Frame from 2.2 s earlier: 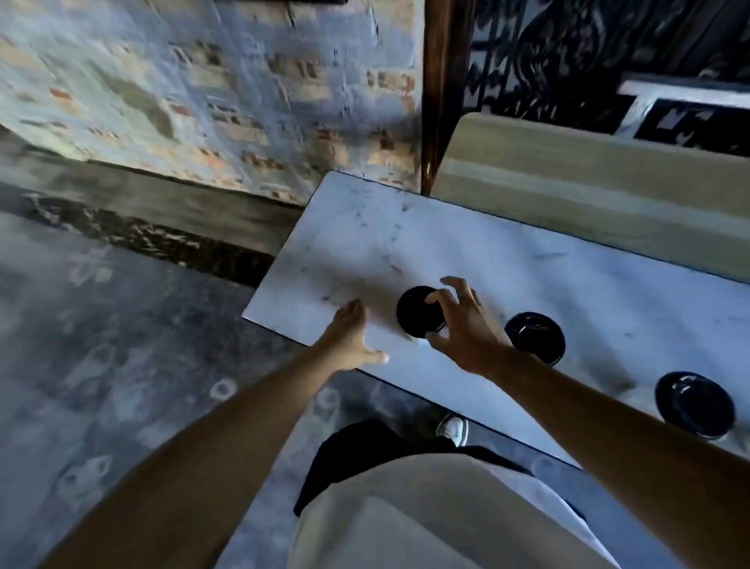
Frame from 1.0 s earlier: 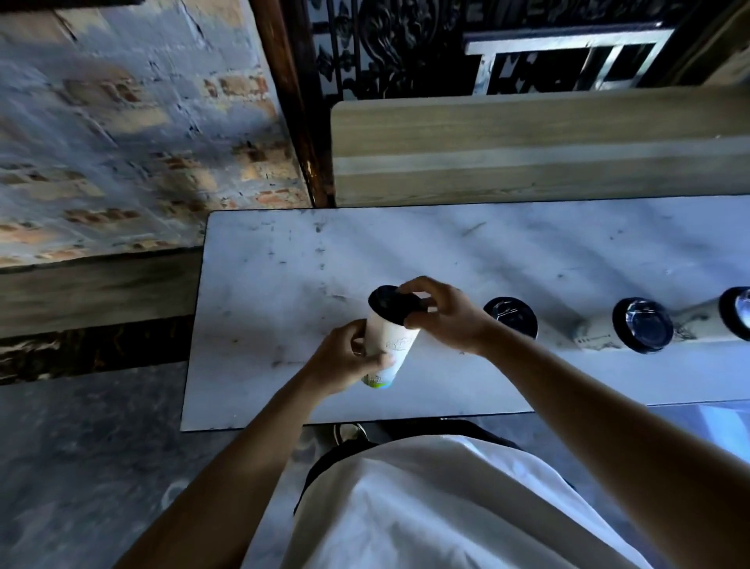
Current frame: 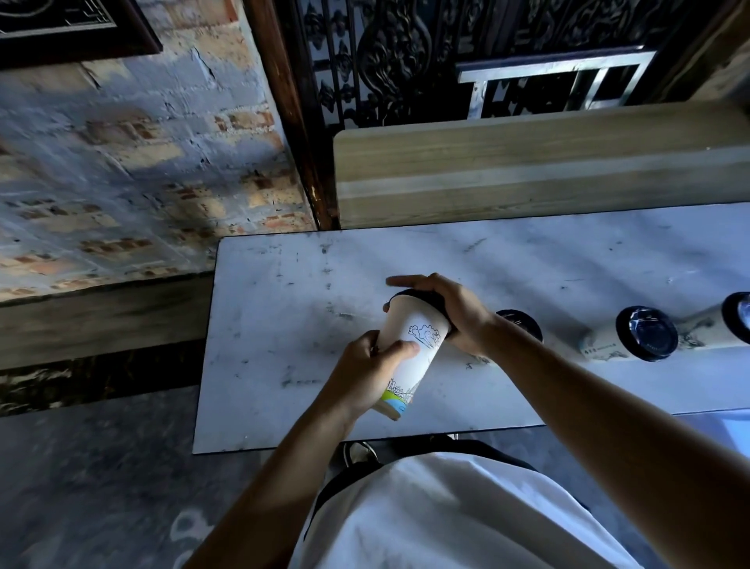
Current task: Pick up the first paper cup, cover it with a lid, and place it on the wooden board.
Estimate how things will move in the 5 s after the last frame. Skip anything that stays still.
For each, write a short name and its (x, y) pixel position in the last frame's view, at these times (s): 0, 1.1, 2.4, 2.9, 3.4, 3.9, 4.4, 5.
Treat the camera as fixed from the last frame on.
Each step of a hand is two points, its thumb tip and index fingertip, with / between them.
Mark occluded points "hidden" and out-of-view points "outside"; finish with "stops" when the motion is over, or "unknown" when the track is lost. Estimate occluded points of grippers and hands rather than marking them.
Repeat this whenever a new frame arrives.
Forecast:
white paper cup with black lid: (409, 352) (407, 329) (408, 326) (408, 325) (410, 323) (404, 317) stops
left hand: (415, 347)/(411, 352) (412, 314)/(416, 328) (396, 319)/(385, 300) (372, 324)/(385, 305) (379, 323)/(383, 315) (383, 319)/(372, 300) (378, 319)/(373, 301) (362, 330)/(387, 313)
right hand: (417, 283)/(390, 287) (435, 274)/(396, 276) (440, 294)/(424, 272) (432, 314)/(418, 288) (439, 319)/(418, 290) (431, 317)/(414, 289) (424, 320)/(406, 286) (416, 315)/(422, 269)

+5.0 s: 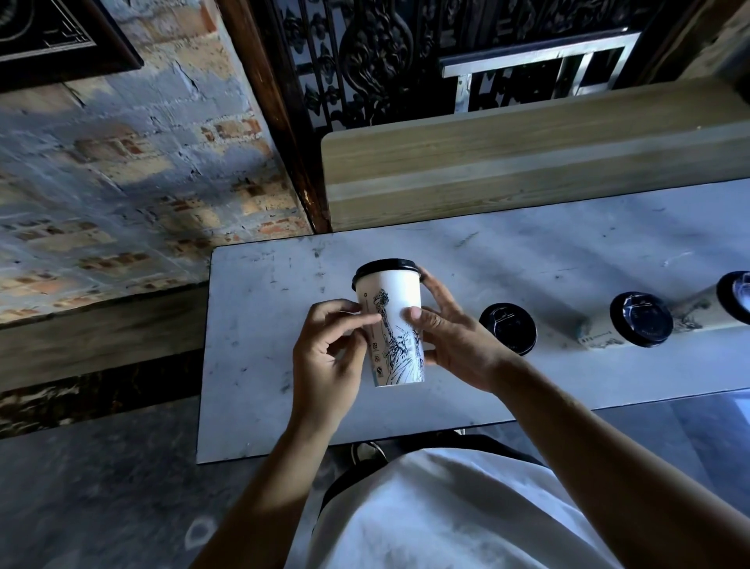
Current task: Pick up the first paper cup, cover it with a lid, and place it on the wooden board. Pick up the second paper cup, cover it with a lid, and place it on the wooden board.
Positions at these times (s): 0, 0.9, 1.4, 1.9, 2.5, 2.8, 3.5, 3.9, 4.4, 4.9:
white paper cup with black lid: (391, 321) (393, 321) (389, 321) (382, 316) (366, 279) (363, 202) (339, 164) stops
left hand: (352, 333)/(374, 315) (358, 335)/(364, 312) (355, 328)/(356, 314) (352, 329)/(350, 311) (352, 298)/(342, 275) (349, 226)/(335, 201) (338, 191)/(324, 165) (338, 196)/(323, 167) (333, 209)/(308, 183) (397, 272)/(398, 243)
right hand: (404, 315)/(409, 269) (420, 320)/(403, 279) (419, 326)/(411, 269) (405, 323)/(403, 280) (383, 301)/(393, 257) (379, 227)/(374, 204) (348, 180)/(344, 155) (348, 189)/(344, 164) (370, 198)/(376, 156) (453, 231)/(456, 208)

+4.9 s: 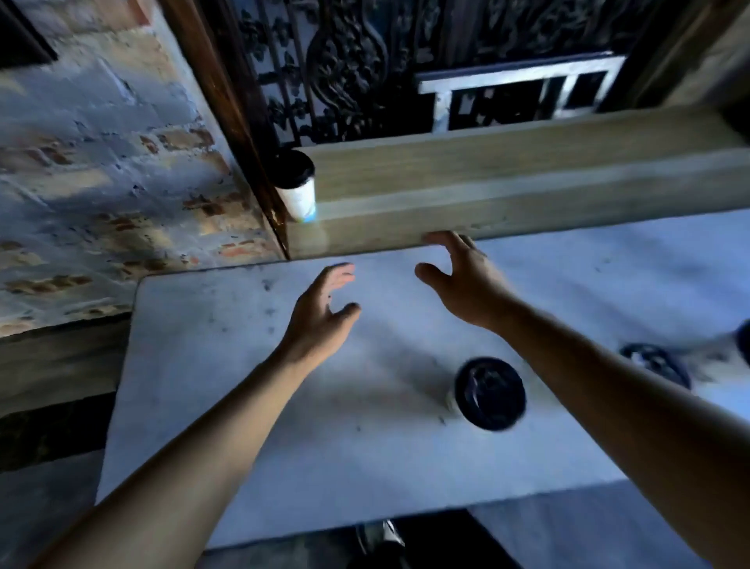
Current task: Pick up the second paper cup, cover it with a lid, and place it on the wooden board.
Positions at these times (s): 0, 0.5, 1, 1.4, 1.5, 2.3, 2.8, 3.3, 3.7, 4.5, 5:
white paper cup with black lid: (486, 394) (488, 406) (528, 410) (565, 415) (577, 407) (552, 400) (513, 368) (526, 388) (544, 385) stops
left hand: (356, 320)/(360, 281) (490, 449)/(463, 389) (541, 428)/(492, 390) (599, 412)/(546, 384) (643, 427)/(568, 386) (609, 419)/(535, 374) (514, 328)/(517, 350) (491, 350)/(487, 364) (512, 374)/(535, 342) (490, 399)/(563, 363) (533, 377)/(506, 373)
right hand: (427, 270)/(430, 241) (523, 408)/(498, 372) (559, 357)/(530, 354) (559, 322)/(518, 326) (563, 311)/(518, 328) (549, 311)/(498, 322) (566, 316)/(514, 297) (552, 362)/(516, 328) (557, 354)/(520, 327) (560, 360)/(523, 327) (565, 370)/(537, 311)

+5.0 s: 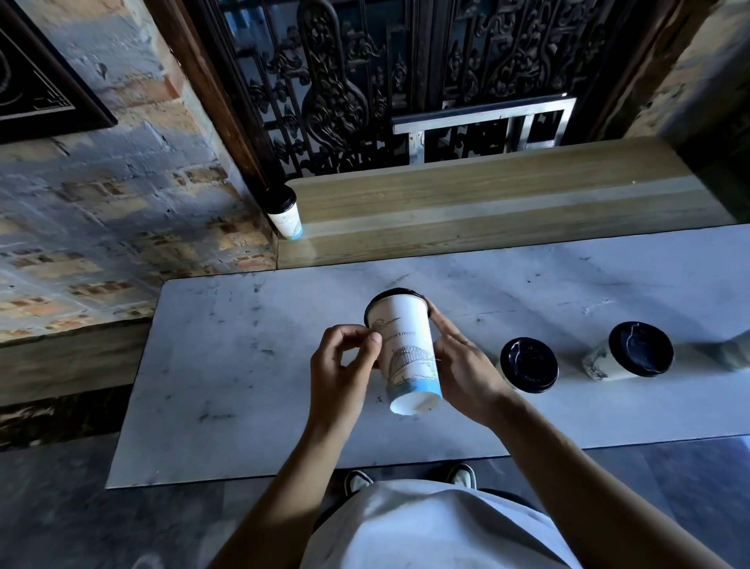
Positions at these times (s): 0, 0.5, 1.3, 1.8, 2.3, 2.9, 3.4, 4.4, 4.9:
white paper cup with black lid: (403, 350) (406, 350) (400, 351) (401, 345) (399, 347) (398, 354) (396, 349) (395, 346) (364, 335)
left hand: (374, 337)/(370, 338) (367, 357)/(376, 322) (383, 339)/(376, 335) (373, 342)/(379, 317) (371, 343)/(372, 331) (365, 359)/(372, 339) (374, 349)/(369, 346) (365, 357)/(369, 337) (348, 345)/(341, 326)
right hand: (429, 344)/(420, 304) (425, 335)/(411, 314) (429, 346)/(420, 311) (424, 337)/(416, 308) (424, 346)/(417, 307) (417, 344)/(403, 332) (423, 362)/(406, 327) (411, 350)/(407, 323) (375, 347)/(377, 323)

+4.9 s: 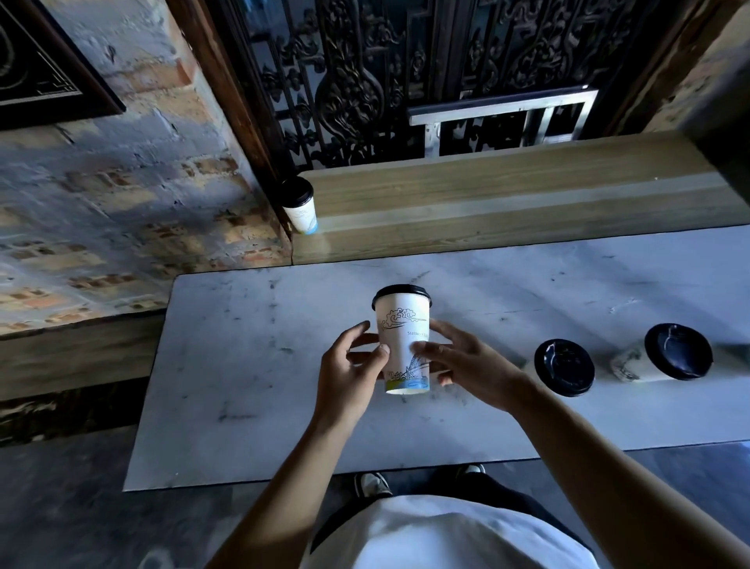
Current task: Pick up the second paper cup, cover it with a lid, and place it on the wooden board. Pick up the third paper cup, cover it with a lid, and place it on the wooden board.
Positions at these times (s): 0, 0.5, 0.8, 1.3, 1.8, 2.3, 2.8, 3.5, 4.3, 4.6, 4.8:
white paper cup with black lid: (403, 338) (392, 269) (387, 204) (382, 194) stops
white paper cup with black lid: (559, 368) (559, 368) (559, 368) (559, 368) (559, 368) (559, 368) (559, 368) (570, 369) stops
left hand: (385, 348)/(374, 327) (387, 293)/(377, 265) (388, 233)/(373, 213) (377, 219)/(370, 204) (378, 225)/(369, 211) (396, 248)/(383, 230) (488, 361)/(496, 337) (590, 393)/(572, 343) (647, 370)/(588, 304) (642, 375)/(557, 337) (647, 371)/(582, 357)
right hand: (414, 350)/(411, 324) (403, 282)/(397, 272) (401, 231)/(398, 208) (391, 216)/(390, 189) (391, 224)/(392, 200) (424, 232)/(426, 211) (553, 309)/(545, 290) (613, 370)/(600, 349) (608, 289)/(577, 311) (596, 302)/(566, 318) (595, 304)/(567, 316)

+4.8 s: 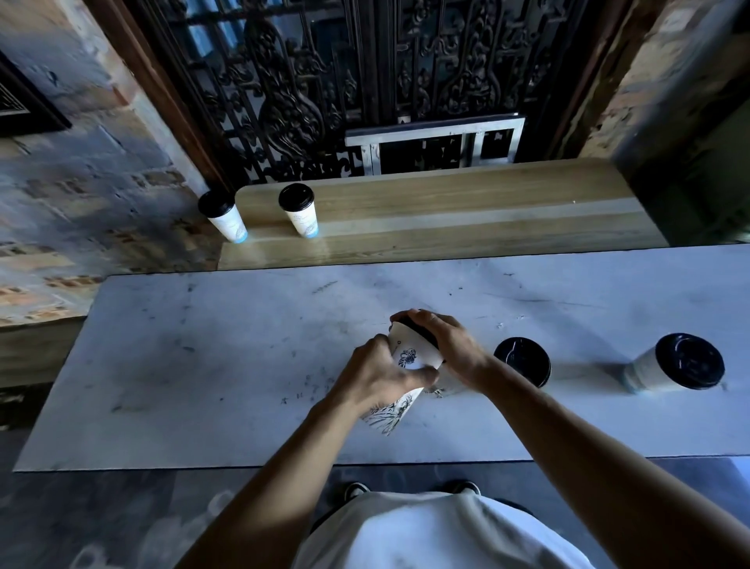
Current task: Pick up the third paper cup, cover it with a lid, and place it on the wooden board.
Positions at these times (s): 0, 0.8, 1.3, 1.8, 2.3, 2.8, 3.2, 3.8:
white paper cup with black lid: (402, 372) (403, 357) (410, 354) (413, 358) (414, 363) (412, 356) (418, 356) (416, 349)
left hand: (436, 374)/(404, 362) (429, 321)/(401, 333) (392, 325)/(415, 339) (393, 327)/(394, 306) (391, 338)/(407, 333) (395, 335)/(396, 331) (385, 338)/(394, 326) (381, 337)/(396, 333)
right hand: (413, 312)/(392, 322) (443, 294)/(416, 298) (431, 332)/(411, 328) (434, 345)/(421, 324) (430, 345)/(419, 329) (441, 351)/(432, 319) (438, 341)/(424, 330) (441, 345)/(434, 313)

